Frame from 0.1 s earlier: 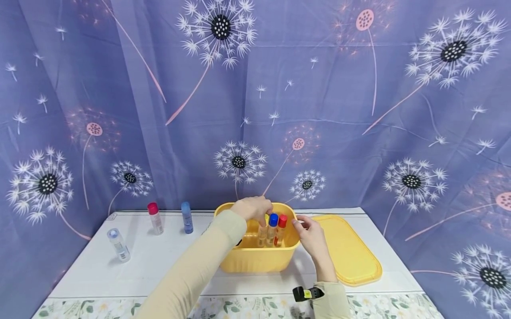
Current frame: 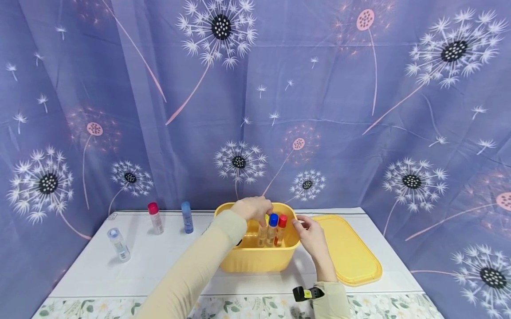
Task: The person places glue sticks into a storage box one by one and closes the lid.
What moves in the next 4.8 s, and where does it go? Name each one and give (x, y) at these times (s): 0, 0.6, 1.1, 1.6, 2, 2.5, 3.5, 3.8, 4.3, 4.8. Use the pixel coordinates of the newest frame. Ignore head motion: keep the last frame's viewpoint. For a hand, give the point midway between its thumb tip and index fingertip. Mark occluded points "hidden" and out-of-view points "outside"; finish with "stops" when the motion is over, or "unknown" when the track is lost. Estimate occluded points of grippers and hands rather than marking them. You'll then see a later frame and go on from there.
left hand: (269, 223) (269, 225) (270, 217) (253, 208) (232, 194) (211, 191) (191, 205) (190, 207) (190, 210) (186, 209)

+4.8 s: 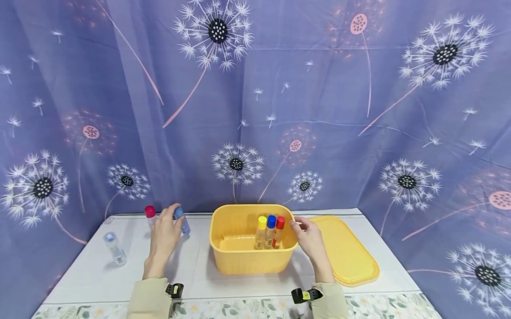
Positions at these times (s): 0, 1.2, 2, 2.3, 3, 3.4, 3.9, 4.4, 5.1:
light blue glue stick: (182, 221) (203, 212) (220, 216) (229, 219) (244, 218) (247, 223) (248, 225) (250, 232) (251, 233)
left hand: (183, 212) (206, 206) (225, 211) (235, 211) (254, 210) (255, 216) (256, 217) (257, 224) (258, 226)

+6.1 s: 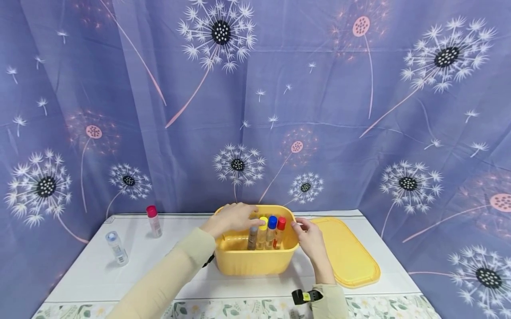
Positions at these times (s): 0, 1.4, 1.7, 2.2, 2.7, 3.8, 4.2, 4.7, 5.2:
clear glue stick with pale cap: (117, 248) (117, 248) (117, 248) (117, 248) hidden (119, 250) (120, 250) (122, 248) (132, 238)
left hand: (264, 217) (198, 207) (182, 208) (164, 213) (131, 221) (117, 234) (118, 235) (120, 235) (131, 227)

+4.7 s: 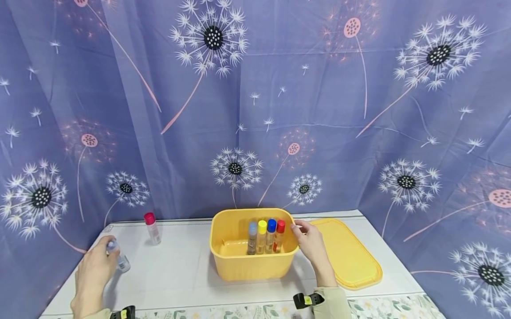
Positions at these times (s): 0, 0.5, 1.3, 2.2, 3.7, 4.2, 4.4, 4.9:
clear glue stick with pale cap: (119, 256) (128, 245) (161, 231) (197, 217) (236, 229) (239, 233) (240, 234) (241, 237)
left hand: (117, 242) (128, 234) (161, 220) (204, 213) (245, 221) (247, 225) (246, 227) (246, 231)

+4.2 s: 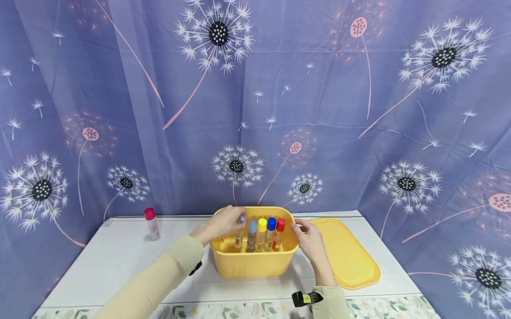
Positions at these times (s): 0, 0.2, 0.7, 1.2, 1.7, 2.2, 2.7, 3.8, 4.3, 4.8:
left hand: (248, 223) (247, 225) (246, 229) (247, 228) (249, 227) (245, 216) (225, 207) (171, 207) (160, 212) (155, 213)

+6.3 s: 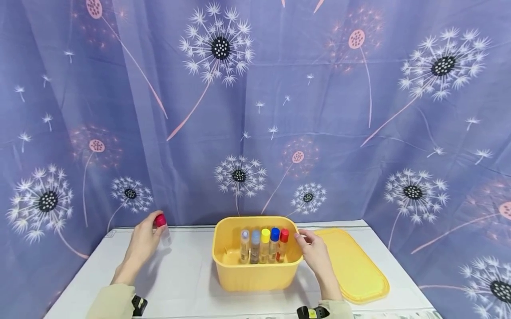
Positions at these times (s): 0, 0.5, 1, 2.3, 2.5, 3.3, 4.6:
magenta-capped glue stick: (163, 229) (169, 225) (182, 220) (221, 220) (224, 223) (231, 236) (234, 246)
left hand: (165, 218) (172, 214) (186, 209) (229, 210) (232, 214) (239, 230) (239, 238)

